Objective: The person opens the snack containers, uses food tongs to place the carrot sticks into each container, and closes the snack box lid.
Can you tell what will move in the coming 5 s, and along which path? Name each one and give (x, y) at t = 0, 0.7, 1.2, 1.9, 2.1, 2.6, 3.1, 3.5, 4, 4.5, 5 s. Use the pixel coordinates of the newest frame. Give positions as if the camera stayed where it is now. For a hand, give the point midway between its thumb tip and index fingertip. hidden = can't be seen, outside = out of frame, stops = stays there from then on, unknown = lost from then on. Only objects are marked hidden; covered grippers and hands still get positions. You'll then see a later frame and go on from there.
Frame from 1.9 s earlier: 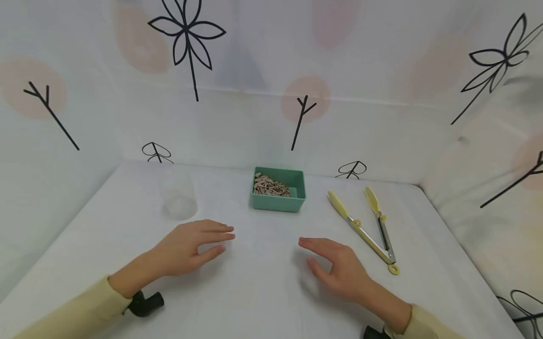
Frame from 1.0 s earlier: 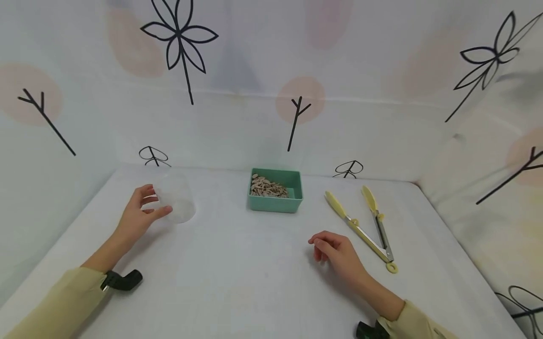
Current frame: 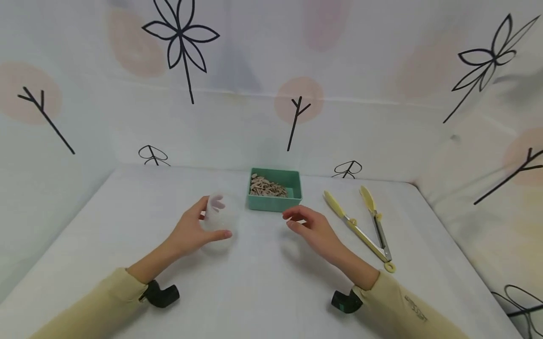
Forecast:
clear plastic jar: (221, 222) (260, 230) (260, 230) (260, 231) stops
clear round lid: (223, 204) (277, 223) (279, 225) (280, 226) (281, 226) (280, 229) stops
left hand: (234, 217) (273, 231) (276, 230) (275, 232) stops
right hand: (293, 219) (276, 217) (281, 217) (280, 223) (281, 224) (282, 224) (286, 223) (285, 232) (287, 222) (285, 231) (285, 223)

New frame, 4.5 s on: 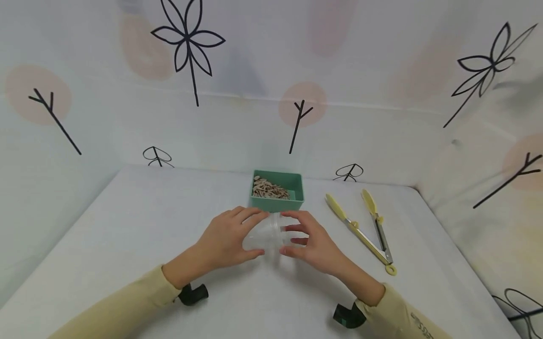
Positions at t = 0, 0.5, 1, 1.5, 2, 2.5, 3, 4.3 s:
clear plastic jar: (259, 234) (261, 234) (260, 233) (256, 227) (249, 218) (233, 212) (228, 205) (229, 206)
clear round lid: (278, 233) (280, 232) (285, 232) (296, 230) (318, 236) (329, 240) stops
left hand: (274, 235) (276, 236) (275, 235) (269, 227) (260, 214) (244, 202) (236, 197) (240, 194)
right hand: (288, 231) (287, 224) (290, 229) (303, 229) (323, 233) (331, 240) (357, 225) (379, 221)

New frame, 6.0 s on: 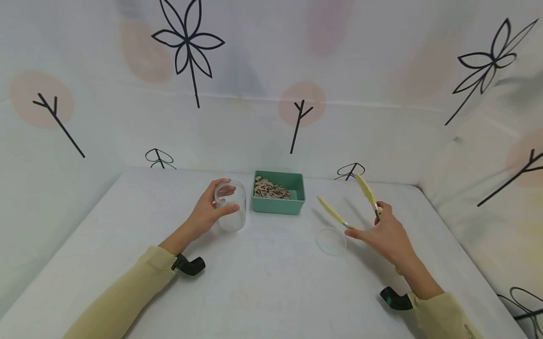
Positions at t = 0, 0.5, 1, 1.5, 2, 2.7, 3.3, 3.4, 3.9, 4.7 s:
yellow food tongs: (365, 222) (363, 216) (355, 204) (323, 189) (308, 185) (302, 186) (308, 185) (309, 183) (310, 179) (279, 180)
bunch of small brown snack sticks: hidden hidden hidden hidden hidden hidden (273, 185) (273, 182) (274, 174) (236, 177)
right hand: (372, 216) (367, 217) (358, 203) (328, 191) (313, 183) (306, 184) (313, 185) (316, 184) (317, 179) (285, 182)

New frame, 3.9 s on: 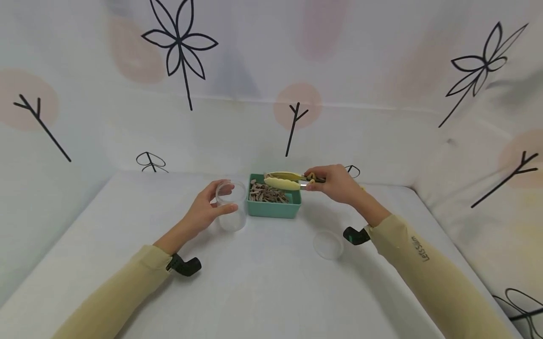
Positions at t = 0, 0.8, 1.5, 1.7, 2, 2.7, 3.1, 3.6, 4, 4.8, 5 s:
yellow food tongs: (305, 182) (275, 184) (271, 185) (271, 185) (278, 180) (306, 190) (304, 189) (299, 189) (297, 189) (307, 183) (307, 181)
bunch of small brown snack sticks: (269, 177) (231, 181) (230, 189) (232, 223) stops
bunch of small brown snack sticks: hidden hidden hidden hidden hidden hidden hidden hidden (267, 190) (271, 180) (270, 177)
right hand: (313, 182) (281, 185) (277, 186) (277, 186) (285, 182) (310, 187) (308, 186) (305, 186) (302, 187) (317, 183) (317, 181)

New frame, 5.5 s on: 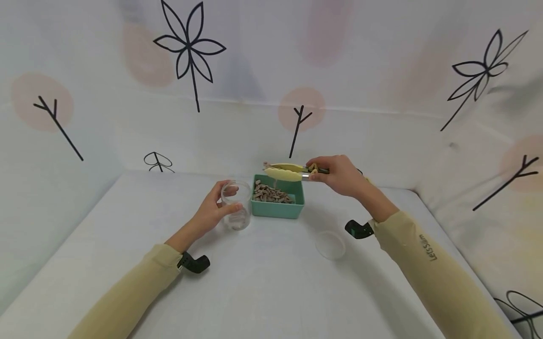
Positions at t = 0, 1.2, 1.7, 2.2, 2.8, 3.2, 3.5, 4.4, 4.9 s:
yellow food tongs: (306, 172) (277, 185) (281, 181) (305, 183) (306, 190) (301, 191) (301, 191) (302, 189) (298, 190)
bunch of small brown snack sticks: (267, 166) (235, 186) (237, 219) hidden hidden hidden hidden hidden hidden
right hand: (316, 173) (284, 183) (288, 181) (313, 181) (311, 186) (305, 187) (304, 187) (307, 188) (303, 185)

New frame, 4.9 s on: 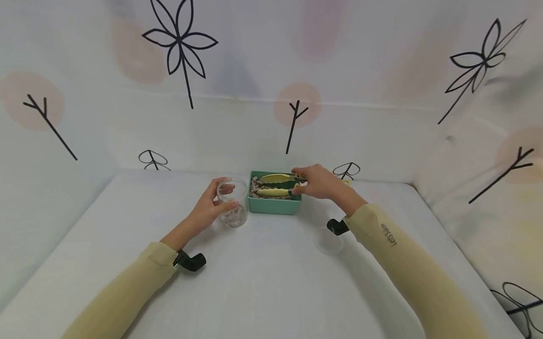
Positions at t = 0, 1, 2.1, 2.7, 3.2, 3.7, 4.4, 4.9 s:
yellow food tongs: (294, 186) (301, 182) (274, 182) (279, 179) (303, 184) stops
bunch of small brown snack sticks: hidden (264, 180) (232, 183) (233, 216) hidden hidden hidden hidden
right hand: (300, 181) (307, 182) (280, 183) (287, 177) (310, 181) (307, 182) (302, 187) (307, 184)

